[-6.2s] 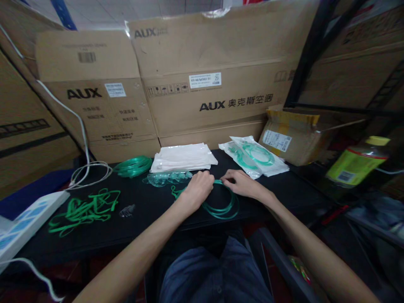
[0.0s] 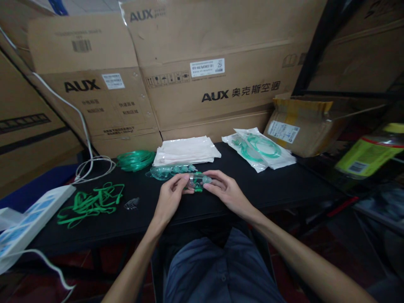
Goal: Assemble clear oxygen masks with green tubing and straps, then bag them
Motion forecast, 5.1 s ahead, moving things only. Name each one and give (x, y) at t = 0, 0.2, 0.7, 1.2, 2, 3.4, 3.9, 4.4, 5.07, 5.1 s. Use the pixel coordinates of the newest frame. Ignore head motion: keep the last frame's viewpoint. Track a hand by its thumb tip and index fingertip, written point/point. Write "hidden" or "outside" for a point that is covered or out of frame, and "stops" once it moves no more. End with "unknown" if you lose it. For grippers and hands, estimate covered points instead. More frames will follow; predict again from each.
clear oxygen mask: (198, 181) (201, 178) (206, 181) (208, 191) (208, 190) (214, 189) stops
green elastic strap: (198, 189) (193, 191) (196, 196) (202, 193) (197, 202) (201, 193) (198, 194) (198, 199) (194, 202) (194, 202)
left hand: (189, 176)/(193, 177) (201, 186)/(203, 183) (200, 187)/(201, 193) (200, 187)/(201, 192) (202, 192)/(204, 194) (195, 186)/(194, 192) (204, 191)/(202, 196) (204, 193)/(199, 202) (201, 197)/(193, 206) (201, 196)/(193, 205)
right hand: (205, 185)/(204, 176) (207, 181)/(205, 176) (199, 196)/(201, 167) (204, 197)/(199, 188) (204, 193)/(204, 194) (215, 190)/(219, 183) (208, 196)/(212, 186) (206, 196)/(207, 192) (208, 192)/(209, 187) (207, 192)/(209, 188)

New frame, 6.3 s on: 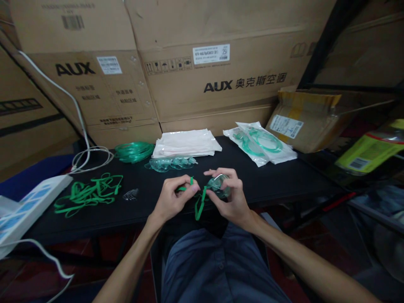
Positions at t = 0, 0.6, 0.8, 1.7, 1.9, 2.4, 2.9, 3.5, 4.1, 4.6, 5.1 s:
clear oxygen mask: (218, 186) (217, 190) (216, 189) (214, 187) (215, 186) (216, 185) (219, 179) (218, 179) (210, 177) (208, 177) (204, 180)
green elastic strap: (199, 200) (202, 201) (203, 202) (203, 203) (202, 202) (199, 199) (181, 191) (103, 188) hidden hidden hidden
left hand: (199, 187)/(197, 193) (205, 199)/(203, 196) (208, 201)/(202, 198) (200, 184)/(197, 200) (200, 182)/(196, 195) (204, 189)/(196, 198) (178, 167)/(172, 179) (101, 167)/(91, 178) (185, 168)/(184, 169) (202, 177)/(208, 181) (196, 179)/(202, 178)
right hand: (209, 191)/(220, 189) (209, 197)/(220, 199) (207, 195)/(217, 193) (204, 196)/(214, 193) (205, 193)/(214, 191) (208, 187)/(212, 188) (210, 180)/(218, 177) (208, 180)/(215, 174) (208, 181)/(212, 164) (204, 189)/(203, 171) (204, 185)/(201, 174)

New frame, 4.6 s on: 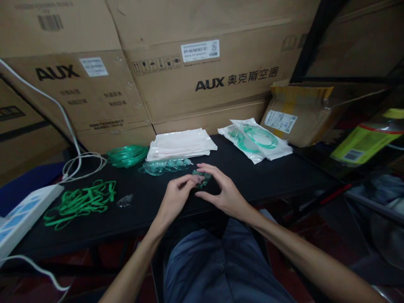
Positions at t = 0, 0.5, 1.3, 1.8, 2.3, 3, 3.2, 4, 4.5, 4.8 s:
clear oxygen mask: (202, 178) (198, 182) (202, 186) (206, 182) (205, 185) (206, 187) (206, 187) (206, 186) (203, 184) (203, 184)
left hand: (197, 179)/(203, 183) (190, 181)/(197, 180) (198, 188)/(198, 181) (199, 186)/(199, 187) (200, 186)/(200, 189) (199, 187)/(200, 190) (199, 188)/(200, 191) (204, 193)/(204, 177) (199, 191)/(198, 176) (198, 190)/(197, 178)
right hand: (198, 191)/(196, 173) (199, 187)/(195, 176) (201, 185)/(197, 178) (203, 183)/(198, 178) (202, 183)/(199, 181) (203, 184)/(201, 186) (202, 185)/(200, 186) (205, 176)/(209, 177) (201, 188)/(202, 178) (201, 187)/(202, 179)

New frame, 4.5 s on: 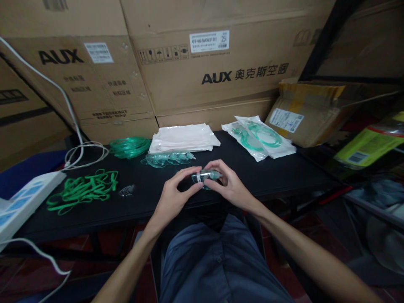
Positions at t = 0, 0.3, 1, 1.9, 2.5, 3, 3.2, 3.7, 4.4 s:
clear oxygen mask: (206, 178) (206, 178) (206, 179) (203, 179) (186, 151) (183, 154) (181, 154) (184, 155) hidden
white and clear packaging bag: (265, 137) (265, 137) (265, 137) (265, 137) (265, 137) (265, 137) (265, 137) (265, 134) (264, 119)
left hand: (202, 184)/(201, 170) (201, 183)/(200, 171) (199, 183)/(200, 174) (134, 194)/(132, 180) (177, 153)/(181, 148) (177, 156)/(181, 149) (178, 155)/(182, 149) (175, 150)/(178, 147) (193, 142)/(195, 137)
right hand: (204, 181)/(206, 171) (204, 180)/(205, 172) (204, 175)/(206, 177) (202, 178)/(202, 174) (194, 151)/(195, 146) (188, 154)/(183, 150) (186, 155)/(181, 151) (243, 132)/(246, 131) (261, 92)/(257, 97)

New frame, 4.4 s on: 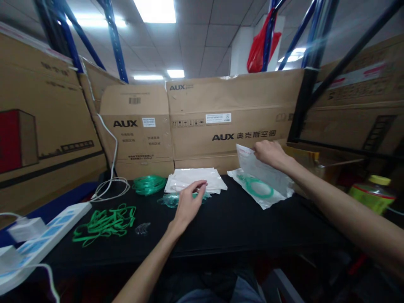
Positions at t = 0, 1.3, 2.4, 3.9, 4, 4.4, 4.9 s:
white and clear packaging bag: (264, 171) (223, 164) (215, 166) (204, 178) stops
oxygen mask with green tubing and strap: hidden (222, 166) (244, 176) (286, 164) (279, 164) (253, 197) (225, 218)
left hand: (207, 187)/(208, 183) (215, 169)/(212, 168) (191, 167)/(196, 165) unknown
right hand: (258, 152)/(255, 154) (242, 177)/(242, 183) (251, 177)/(252, 182) (315, 169)/(313, 178) (306, 168)/(304, 177) (276, 199)/(275, 208) (244, 212)/(245, 221)

